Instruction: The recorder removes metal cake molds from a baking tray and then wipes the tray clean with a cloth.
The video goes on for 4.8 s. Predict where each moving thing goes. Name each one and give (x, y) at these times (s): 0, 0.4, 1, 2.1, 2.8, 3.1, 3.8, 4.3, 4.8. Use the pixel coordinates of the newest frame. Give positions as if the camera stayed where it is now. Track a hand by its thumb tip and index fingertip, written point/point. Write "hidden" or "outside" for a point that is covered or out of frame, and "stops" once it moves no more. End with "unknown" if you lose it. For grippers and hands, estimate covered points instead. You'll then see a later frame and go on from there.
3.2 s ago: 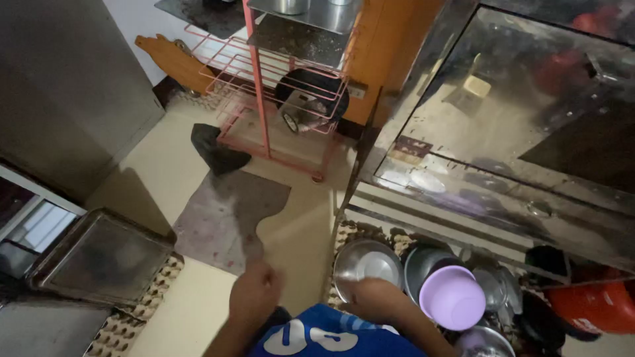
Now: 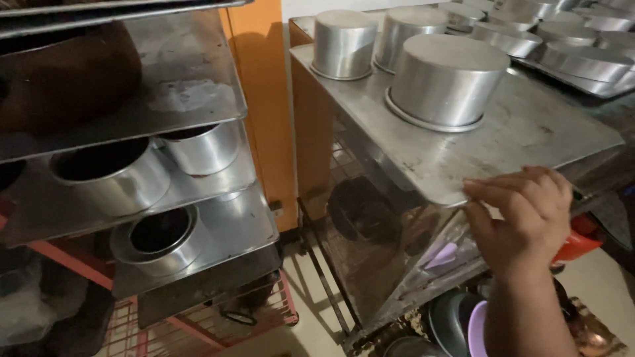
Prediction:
baking tray of oval and round metal molds: (541, 45) (541, 45) (541, 45) (531, 19) (535, 21) (589, 36) (527, 74) (496, 93) (505, 97)
metal tray with three tall cake pans: (456, 114) (419, 97) (355, 102) (355, 80) (348, 82) (344, 87) (308, 102) (297, 115) (287, 119)
right hand: (462, 191)/(472, 190) (430, 196)/(448, 173) (554, 88)/(557, 82) (487, 66)/(493, 61) (505, 53)/(511, 57) (524, 75)/(529, 79) (530, 71)/(522, 90) (500, 82)/(490, 88) (490, 91)/(480, 94)

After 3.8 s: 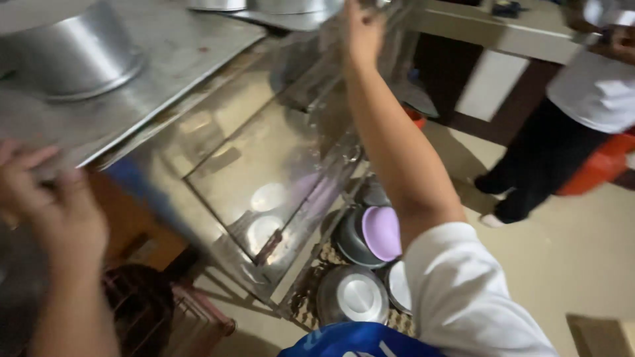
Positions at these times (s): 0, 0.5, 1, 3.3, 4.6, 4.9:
baking tray of oval and round metal molds: (278, 7) (288, 31) (291, 33) (520, 175) (516, 322) outside
metal tray with three tall cake pans: (109, 64) (104, 83) (92, 88) hidden hidden hidden
left hand: (79, 164)/(54, 151) (82, 167)/(58, 161) (79, 167)/(56, 161) (143, 340)/(173, 302) (362, 322)/(371, 315) outside/(415, 349)
right hand: (345, 6)/(346, 26) (331, 19)/(327, 27) (324, 30)/(317, 34) outside outside outside

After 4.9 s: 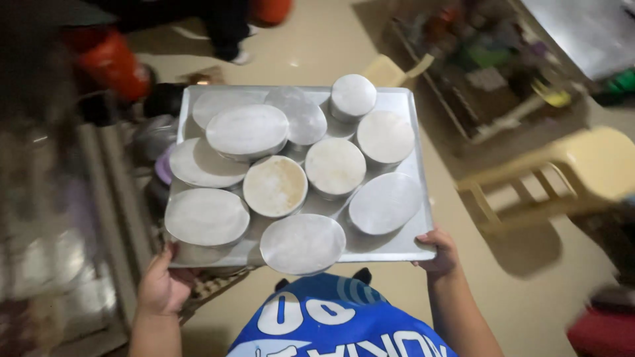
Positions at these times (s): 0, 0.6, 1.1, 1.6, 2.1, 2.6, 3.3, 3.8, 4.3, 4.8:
baking tray of oval and round metal molds: (300, 177) (479, 213) (527, 227) (519, 222) (541, 217) (589, 188) (616, 148) (601, 153) stops
left hand: (168, 243)/(183, 229) (310, 179)/(324, 175) (382, 150)/(392, 154) (411, 136)/(419, 144) (437, 135)/(441, 144) (441, 140)/(444, 148) (452, 158)/(460, 169) (398, 173)/(391, 176) (373, 233)/(379, 235) (439, 244)/(462, 234)
right hand: (426, 236)/(411, 233) (511, 324)/(499, 300) (499, 349)/(497, 332) (482, 321)/(482, 310) (496, 309)/(492, 299) (566, 278)/(558, 271) (456, 334)/(450, 334) (463, 331)/(456, 332) (452, 312)/(449, 306) (437, 332)/(433, 323)

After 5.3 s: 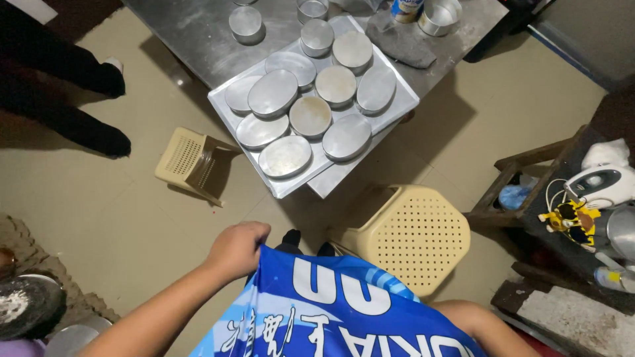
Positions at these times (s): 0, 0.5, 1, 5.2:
beige perforated plastic stool: (414, 239) (414, 239) (414, 239) (613, 230)
left hand: (272, 251)/(263, 246) (331, 268)/(330, 274) (320, 257)/(326, 263) unknown
right hand: (397, 313)/(389, 306) (424, 290)/(431, 296) (402, 267)/(400, 267) (487, 254)/(538, 259)

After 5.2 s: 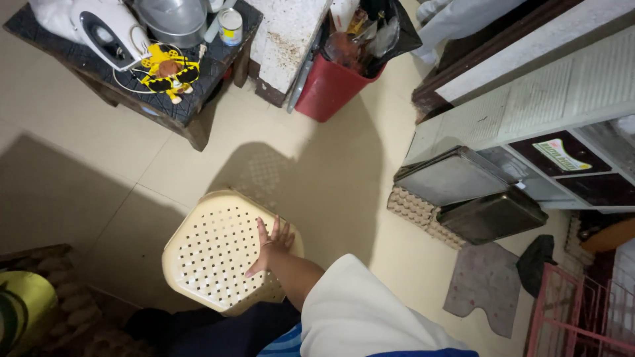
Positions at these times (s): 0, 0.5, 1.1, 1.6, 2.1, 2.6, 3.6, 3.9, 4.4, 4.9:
beige perforated plastic stool: (226, 252) (205, 256) (173, 281) (170, 264) hidden hidden hidden hidden hidden hidden
right hand: (248, 279)/(261, 217) (232, 280)/(232, 221) (227, 290)/(204, 268) (153, 270)/(144, 262) outside outside outside outside outside outside

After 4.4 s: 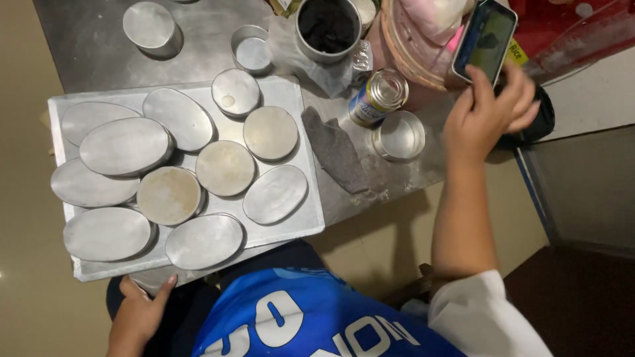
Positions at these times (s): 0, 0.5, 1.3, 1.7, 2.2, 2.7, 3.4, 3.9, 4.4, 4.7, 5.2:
left hand: (173, 279)/(122, 277) (172, 281)/(124, 279) (174, 284)/(124, 283) (174, 285)/(123, 284) (173, 287)/(124, 291) (197, 309)/(198, 305) (230, 309)/(236, 300) (250, 322)/(256, 322) (254, 306)/(258, 306) (234, 301)/(239, 305) (218, 304)/(224, 304)
right hand: (469, 96)/(465, 80) (481, 95)/(476, 72) (468, 100)/(473, 83) (468, 96)/(473, 78) (474, 96)/(493, 72) (314, 224)/(314, 208) (307, 231)/(313, 211) (306, 229)/(313, 207) (310, 227)/(316, 206) (311, 225)/(318, 207) (445, 119)/(491, 100)

